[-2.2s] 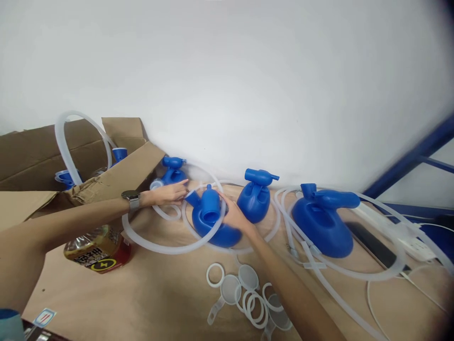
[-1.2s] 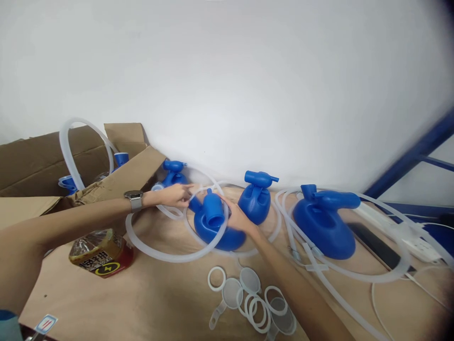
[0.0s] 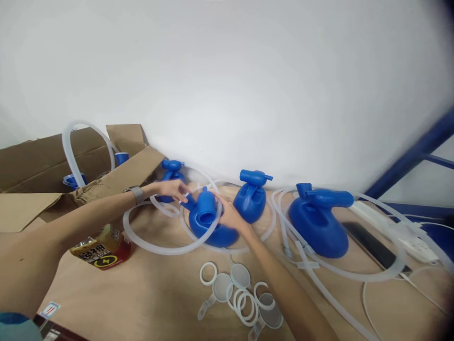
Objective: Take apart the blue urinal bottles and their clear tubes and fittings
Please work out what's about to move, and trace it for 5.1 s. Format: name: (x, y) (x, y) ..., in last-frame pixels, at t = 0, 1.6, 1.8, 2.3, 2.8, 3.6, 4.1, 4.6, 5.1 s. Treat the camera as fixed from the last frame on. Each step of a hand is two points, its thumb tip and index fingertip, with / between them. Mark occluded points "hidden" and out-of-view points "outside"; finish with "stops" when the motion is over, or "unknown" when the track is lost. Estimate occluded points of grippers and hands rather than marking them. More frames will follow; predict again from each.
clear tube with cap fitting: (169, 251) (169, 251) (169, 251) (169, 251) (169, 251) (169, 251) (169, 251) (156, 240) (137, 234)
white plastic ring: (187, 197) (179, 200) (180, 199) (174, 188) (209, 271) stops
left hand: (188, 203)/(191, 199) (181, 204)/(183, 196) (179, 206)/(182, 197) (175, 200)/(178, 195) (209, 310)/(223, 276) unknown
right hand: (209, 220)/(209, 191) (209, 221)/(208, 192) (208, 220)/(208, 192) (209, 220)/(209, 192) (211, 215)/(214, 190) (212, 212)/(219, 189) (215, 205)/(222, 184) (234, 243)/(236, 211) (247, 245)/(244, 244)

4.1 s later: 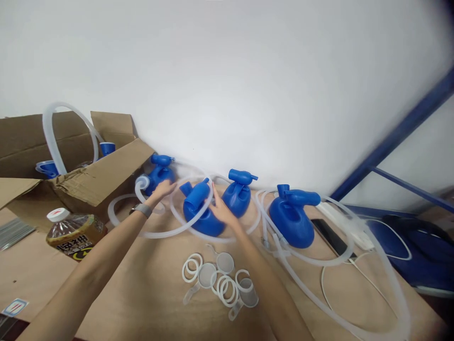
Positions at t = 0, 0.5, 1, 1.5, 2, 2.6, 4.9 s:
clear tube with cap fitting: (159, 235) (147, 231) (126, 226) (149, 270) stops
clear tube: (221, 241) (221, 241) (221, 240) (220, 189) (220, 124) (271, 117) hidden
left hand: (182, 184)/(176, 185) (191, 216)/(206, 208) (173, 192)/(185, 180) (171, 192)/(179, 187) (178, 185)/(177, 187) (189, 155)/(188, 157) (153, 215)/(149, 201)
right hand: (205, 200)/(213, 181) (220, 235)/(224, 206) (232, 238)/(230, 237) (247, 191)/(241, 188) (241, 111)/(238, 111) (325, 82)/(352, 97) (231, 285)/(218, 259)

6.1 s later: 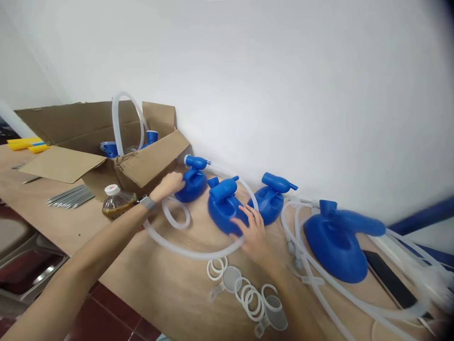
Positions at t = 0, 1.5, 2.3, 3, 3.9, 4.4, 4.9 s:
blue urinal bottle: (228, 213) (220, 206) stops
blue urinal bottle: (192, 186) (192, 184) (198, 185) (200, 185) (196, 186) (200, 188) (193, 195)
blue funnel attachment: (196, 162) (193, 162) (199, 161) (202, 162) (201, 162) (203, 168) (202, 168)
white plastic ring: hidden hidden (182, 186) (183, 187) (205, 228) (224, 263) (224, 263)
left hand: (188, 185)/(181, 182) (181, 179)/(176, 183) (166, 201)/(166, 189) (186, 191)/(183, 195) unknown
right hand: (233, 230)/(230, 219) (179, 196)/(179, 180) (184, 193)/(184, 180) (188, 190)/(185, 180) (186, 195)/(184, 181) (185, 201)/(181, 186) (200, 176)/(208, 159)

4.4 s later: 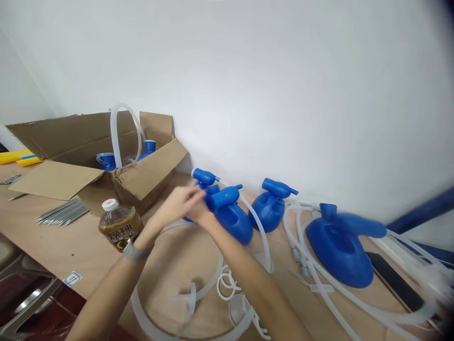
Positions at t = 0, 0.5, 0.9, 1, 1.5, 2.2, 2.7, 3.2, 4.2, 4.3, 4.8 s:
blue urinal bottle: (201, 197) (194, 204) (194, 203) (193, 203) (192, 204) (194, 208) (193, 206) stops
clear lid with tab: (194, 172) hidden hidden hidden hidden (204, 186) hidden hidden hidden hidden hidden
white plastic ring: hidden hidden hidden hidden (193, 172) (193, 172) (193, 172) (190, 173) (246, 274) (231, 291) (229, 288)
left hand: (199, 195)/(198, 199) (203, 169)/(198, 172) stops
right hand: (186, 211)/(181, 195) (201, 184)/(207, 167) (204, 190)/(204, 174) (204, 190)/(204, 174) (204, 191)/(204, 172) (204, 189)/(204, 173) (204, 189)/(203, 172) (204, 189)/(203, 172) (205, 190)/(205, 172) (205, 191)/(205, 172) (202, 184)/(205, 174)

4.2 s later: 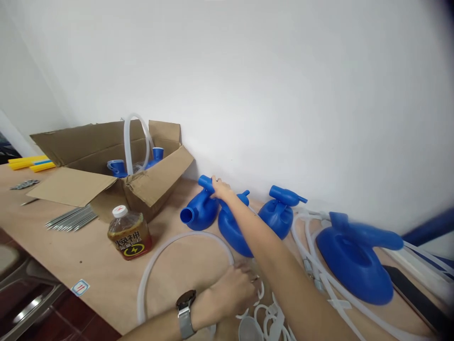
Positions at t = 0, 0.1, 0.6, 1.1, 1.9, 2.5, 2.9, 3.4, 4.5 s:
blue funnel attachment: (206, 183) (206, 183) (207, 182) (206, 182) (207, 168) (211, 174) (211, 175) (218, 182) (190, 166)
clear tube with cap fitting: (195, 234) (195, 234) (195, 234) (195, 234) (269, 294) (297, 288) (299, 295) (329, 310) outside
white plastic ring: (257, 287) (242, 306) (239, 302) stops
left hand: (260, 300)/(259, 299) (251, 304)/(251, 290) (174, 275)/(171, 248) (196, 216)/(198, 212) (210, 182)/(180, 165) (212, 174)/(197, 161) (207, 172)/(199, 161) (219, 180)/(207, 167) (193, 167)/(176, 153)
right hand: (211, 198)/(211, 179) (211, 198)/(211, 179) (208, 191)/(211, 181) (203, 187)/(209, 183) (210, 180)/(207, 157) (236, 180)/(235, 176) (241, 186)/(239, 176) (236, 190)/(233, 173) (251, 188)/(261, 193)

